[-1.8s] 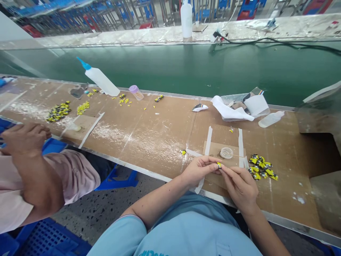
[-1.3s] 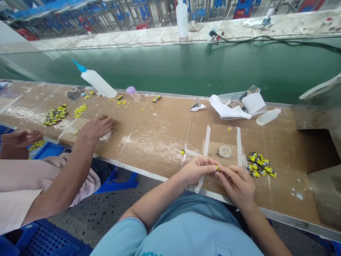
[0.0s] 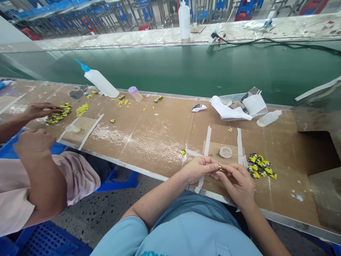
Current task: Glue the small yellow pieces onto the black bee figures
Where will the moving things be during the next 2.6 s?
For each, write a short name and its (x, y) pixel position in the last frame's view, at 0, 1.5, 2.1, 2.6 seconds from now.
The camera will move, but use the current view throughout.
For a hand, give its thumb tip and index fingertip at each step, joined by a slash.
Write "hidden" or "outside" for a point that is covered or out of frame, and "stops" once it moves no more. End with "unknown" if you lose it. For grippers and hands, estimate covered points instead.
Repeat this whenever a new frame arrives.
right hand: (220, 171)/(219, 165) (218, 173)/(220, 177) (221, 170)/(220, 172) (219, 173)/(219, 168)

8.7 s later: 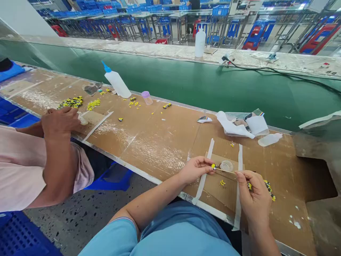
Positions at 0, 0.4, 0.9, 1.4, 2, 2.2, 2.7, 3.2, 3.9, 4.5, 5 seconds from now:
black and yellow bee figure: (214, 166) (214, 167) (213, 167) (214, 166) (214, 166) (214, 167) (214, 166) (214, 166) (214, 166) (215, 172) (216, 176)
thin wooden glue stick: (228, 171) (225, 171) (224, 171) (236, 169) (230, 171) (228, 171) (227, 171) (227, 171) (237, 168) (236, 172) (236, 172)
left hand: (216, 169)/(213, 164) (216, 170)/(213, 165) (216, 169)/(214, 165) (216, 169)/(214, 164) (216, 169)/(215, 165) (216, 169)/(215, 165) (215, 169)/(214, 165) (216, 170)/(215, 165) (216, 170)/(215, 165) (214, 175)/(214, 169) (224, 181)/(219, 174)
right hand: (240, 175)/(235, 175) (235, 173)/(232, 175) (233, 175)/(228, 173) (244, 172)/(240, 171) (242, 174)/(237, 175) (238, 174)/(234, 174) (238, 174)/(234, 174) (238, 174)/(234, 175) (244, 171)/(240, 171) (226, 186)/(223, 187) unknown

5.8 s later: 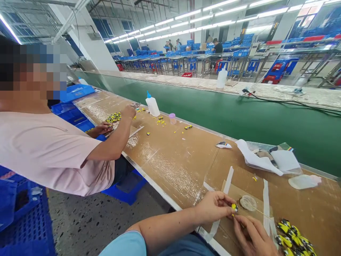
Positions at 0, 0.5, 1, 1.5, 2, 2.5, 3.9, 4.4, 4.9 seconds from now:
small yellow piece: (233, 215) (242, 217) (241, 214) (240, 214) (240, 215) (239, 212) stops
right hand: (237, 224)/(233, 218) (246, 222)/(244, 221) (245, 219)/(243, 220) (244, 219)/(241, 220) (244, 219)/(240, 221) (245, 219)/(240, 214) (241, 219)/(239, 210) (243, 222)/(238, 213) (243, 222)/(239, 210)

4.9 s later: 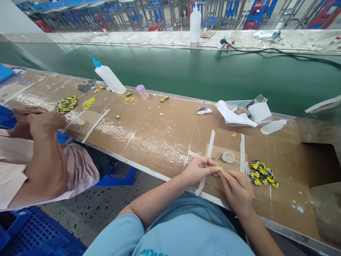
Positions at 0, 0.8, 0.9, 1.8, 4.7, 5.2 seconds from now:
left hand: (222, 169)/(218, 168) (219, 171)/(219, 171) (219, 171)/(219, 172) (220, 171)/(220, 171) (217, 173)/(213, 164) (214, 174)/(212, 165)

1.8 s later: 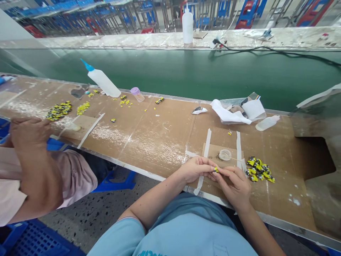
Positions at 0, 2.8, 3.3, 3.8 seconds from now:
pile of black and yellow bee figures: (259, 169) hidden hidden (250, 160)
left hand: (217, 169)/(217, 169) (214, 172)/(210, 163) stops

